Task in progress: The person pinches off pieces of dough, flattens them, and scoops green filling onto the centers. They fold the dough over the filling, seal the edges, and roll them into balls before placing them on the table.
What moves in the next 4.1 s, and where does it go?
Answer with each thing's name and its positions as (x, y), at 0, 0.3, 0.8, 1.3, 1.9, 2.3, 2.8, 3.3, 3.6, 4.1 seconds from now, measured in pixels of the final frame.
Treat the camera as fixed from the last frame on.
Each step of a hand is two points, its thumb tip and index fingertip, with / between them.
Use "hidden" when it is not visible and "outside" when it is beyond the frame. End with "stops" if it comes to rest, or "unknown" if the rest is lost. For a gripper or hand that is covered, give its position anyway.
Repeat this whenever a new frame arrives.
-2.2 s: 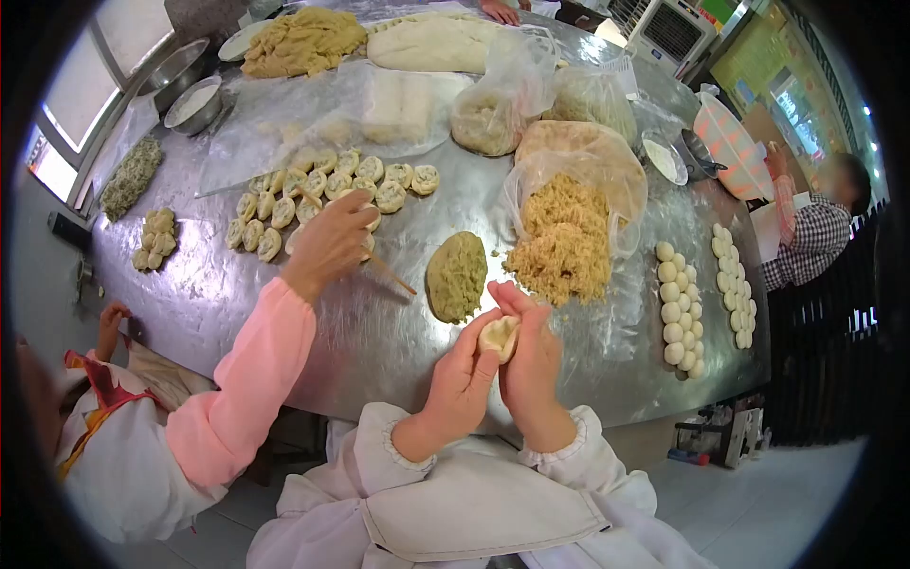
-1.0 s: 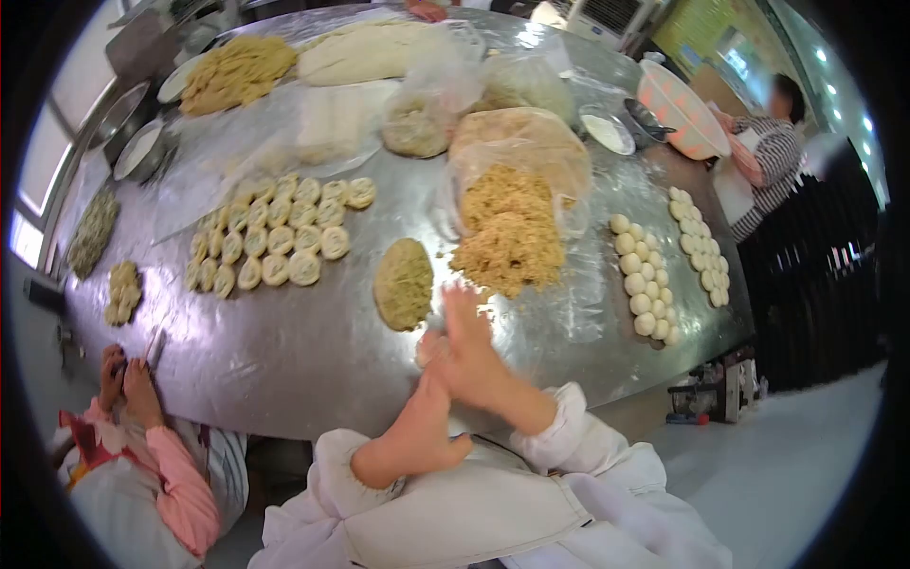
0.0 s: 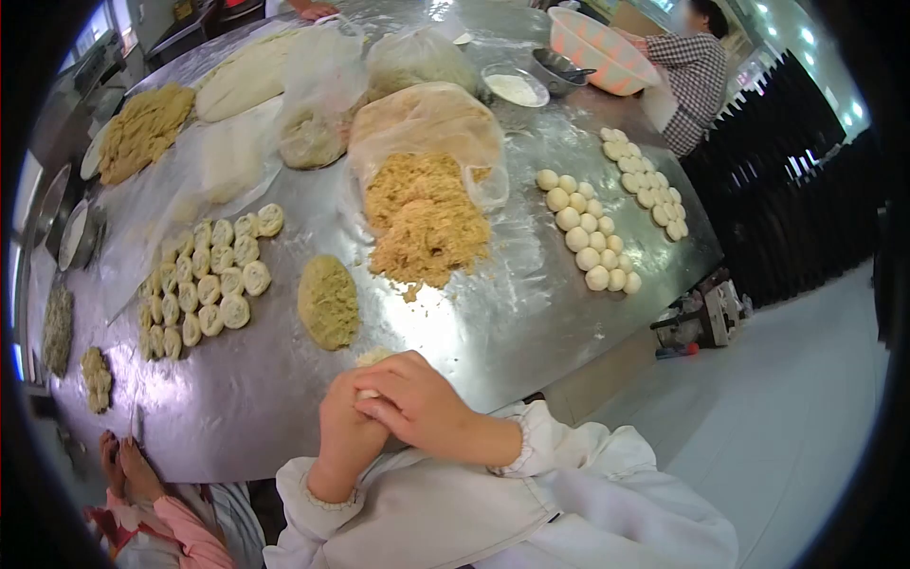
filled white dough piece: (368, 394) (374, 430) (315, 442) (287, 410) (310, 412) (379, 387) (659, 264) (648, 267) (641, 268) (626, 271)
left hand: (390, 398)/(381, 377) (405, 429)/(402, 417) (294, 396)/(330, 424) (246, 383)/(295, 370) (278, 373)/(309, 355) (313, 399)/(340, 340) (358, 395)/(362, 357) (367, 390)/(371, 363) (234, 373)/(210, 375) (142, 344)/(137, 358)
right hand: (370, 402)/(359, 380) (382, 423)/(376, 416) (363, 378)/(349, 361) (324, 421)/(313, 377) (349, 383)/(331, 385) (389, 363)/(364, 375) (659, 252)/(660, 261) (629, 258)/(628, 250) (648, 259)/(652, 254) (526, 312)/(529, 301)

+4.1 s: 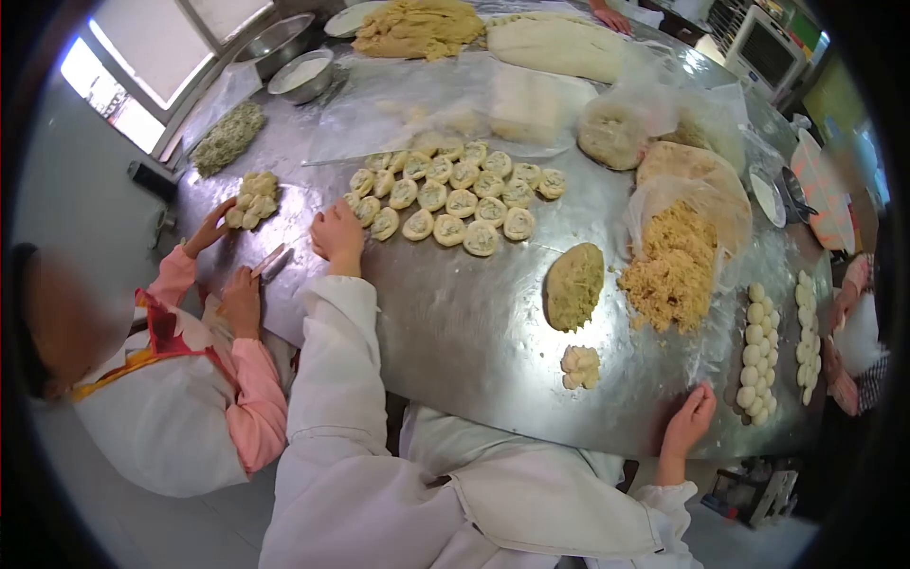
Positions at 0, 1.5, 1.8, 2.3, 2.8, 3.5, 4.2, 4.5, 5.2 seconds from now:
filled white dough piece: (348, 206) (598, 355) (588, 356) (592, 366) (599, 373) (631, 350) (621, 355) (631, 367) (638, 373)
pinch of green filling: hidden (600, 348) (587, 356) (587, 365) (596, 374) hidden hidden hidden hidden
pinch of golden floss filling: hidden hidden hidden (647, 330) (675, 325) (639, 351) (620, 349) hidden hidden
left hand: (344, 203)/(325, 211) (586, 332)/(600, 324) (584, 345)/(591, 332) (595, 358)/(596, 342) (597, 361)/(603, 349) (633, 351)/(633, 332) (619, 345)/(627, 331) (626, 366)/(641, 353) (623, 363)/(635, 347)
right hand: (701, 390)/(704, 382) (607, 357)/(607, 338) (602, 362)/(612, 341) (648, 335)/(657, 324) (677, 335)/(679, 322) (641, 360)/(646, 347) (629, 374)/(639, 352) (604, 393)/(633, 345) (652, 357)/(632, 342)

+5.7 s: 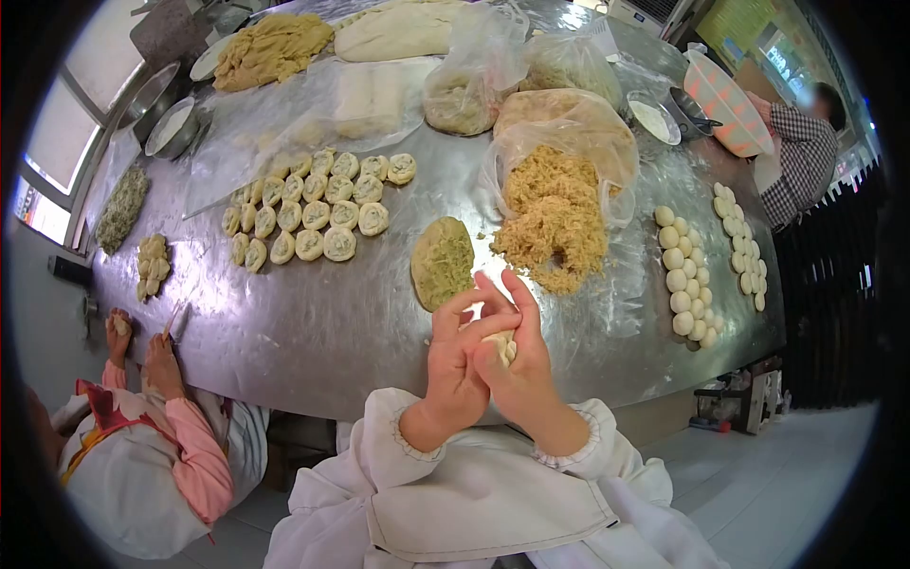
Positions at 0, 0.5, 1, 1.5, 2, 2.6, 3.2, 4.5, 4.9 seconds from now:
filled white dough piece: (500, 347) (503, 345) (488, 353) (475, 360) (453, 410) (429, 353) (456, 343) (720, 303) (720, 303)
left hand: (492, 346)/(506, 310) (519, 391)/(476, 294) (516, 409)/(517, 318) (477, 375)/(483, 347) (471, 421)/(466, 427) (369, 306)/(415, 331) (432, 300)/(471, 307) (434, 317)/(451, 313) (277, 279)/(255, 279)
right hand: (482, 337)/(502, 278) (474, 341)/(511, 275) (475, 350)/(497, 275) (460, 367)/(458, 330) (507, 334)/(509, 328) (458, 365)/(465, 319) (484, 328)/(466, 314) (755, 281)/(747, 282) (618, 305)/(604, 306)

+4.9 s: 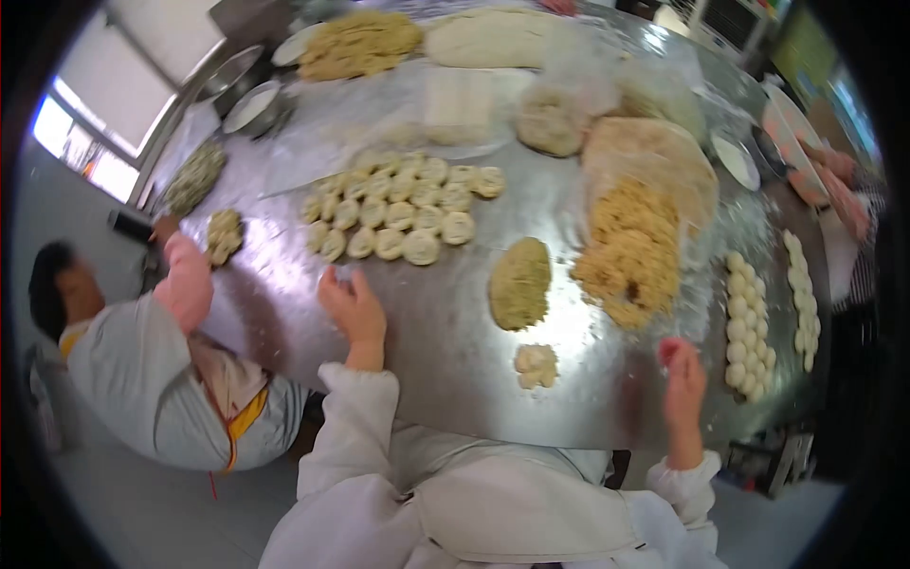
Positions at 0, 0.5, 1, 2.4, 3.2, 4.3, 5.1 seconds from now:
filled white dough piece: (316, 238) (317, 238) (310, 288) (487, 368) (494, 345) (520, 377) (532, 381)
left hand: (354, 273)/(331, 269) (322, 229)/(311, 233) (303, 277)/(299, 272) (476, 351)/(495, 344) (491, 338)/(509, 325) (519, 366)/(531, 351) (535, 376)/(552, 363)
right hand: (679, 350)/(665, 348) (594, 355)/(591, 359) (591, 351)/(592, 350) (530, 324)/(536, 316) (504, 364)/(507, 346) (635, 322)/(641, 311) (647, 315)/(649, 312)

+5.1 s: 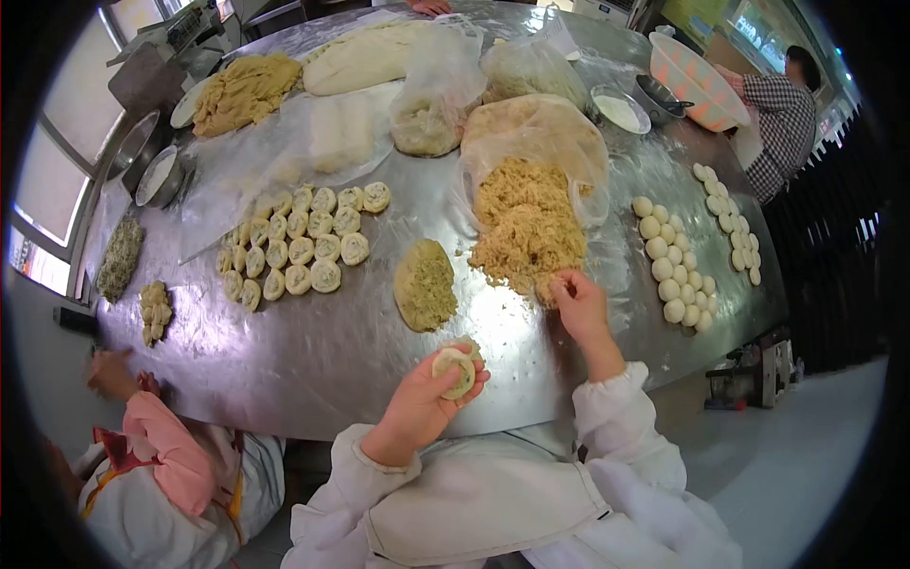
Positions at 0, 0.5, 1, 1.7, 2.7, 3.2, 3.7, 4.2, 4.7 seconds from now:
filled white dough piece: (454, 373) (479, 324) (458, 334) (468, 347) (462, 356) (455, 369) (450, 382) (445, 392) (412, 404)
pinch of golden floss filling: (549, 287) (493, 323) (459, 330) hidden hidden hidden hidden hidden hidden
left hand: (453, 366)/(468, 350) (486, 322)/(482, 303) (455, 323)/(467, 311) (466, 334)/(485, 312) (434, 341)/(421, 290) (513, 421)/(498, 343) (499, 402)/(497, 358) (465, 389)/(466, 370) (414, 374)/(433, 379)
right hand: (559, 281)/(561, 277) (502, 318)/(498, 314) (517, 305)/(529, 274) (477, 328)/(465, 322) (477, 320)/(460, 321) (457, 342)/(470, 291) (470, 337)/(469, 306) (451, 385)/(447, 375) (465, 358)/(462, 348)

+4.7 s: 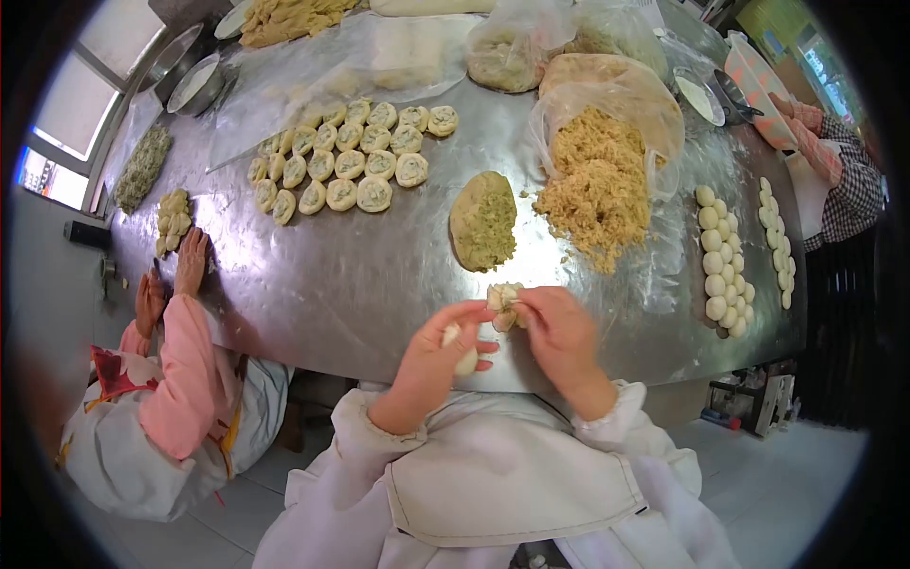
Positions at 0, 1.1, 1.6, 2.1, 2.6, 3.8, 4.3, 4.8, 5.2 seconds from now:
filled white dough piece: (459, 350) (521, 319) (765, 276) (746, 271) hidden hidden hidden hidden hidden
filled white dough piece: (266, 195) (266, 195) (266, 195) (266, 195) hidden (302, 276) (474, 289) (496, 296) (499, 300)
pinch of green filling: hidden hidden hidden hidden hidden (499, 259) (524, 263) (497, 295) (502, 299)
left hand: (468, 315)/(486, 325) (498, 294)/(529, 284) (510, 305)/(524, 296) (514, 317)/(532, 313) (327, 252)/(311, 245) (293, 267)/(296, 253) (475, 277)/(486, 265) (500, 286)/(510, 272) (499, 290)/(511, 275)
right hand: (524, 308)/(525, 296) (524, 320)/(516, 286) (768, 267)/(767, 274) (753, 254)/(747, 269) (740, 275)/(730, 266) (487, 267)/(500, 247) (528, 268)/(524, 257) (552, 280)/(564, 250) (587, 241)/(594, 227)

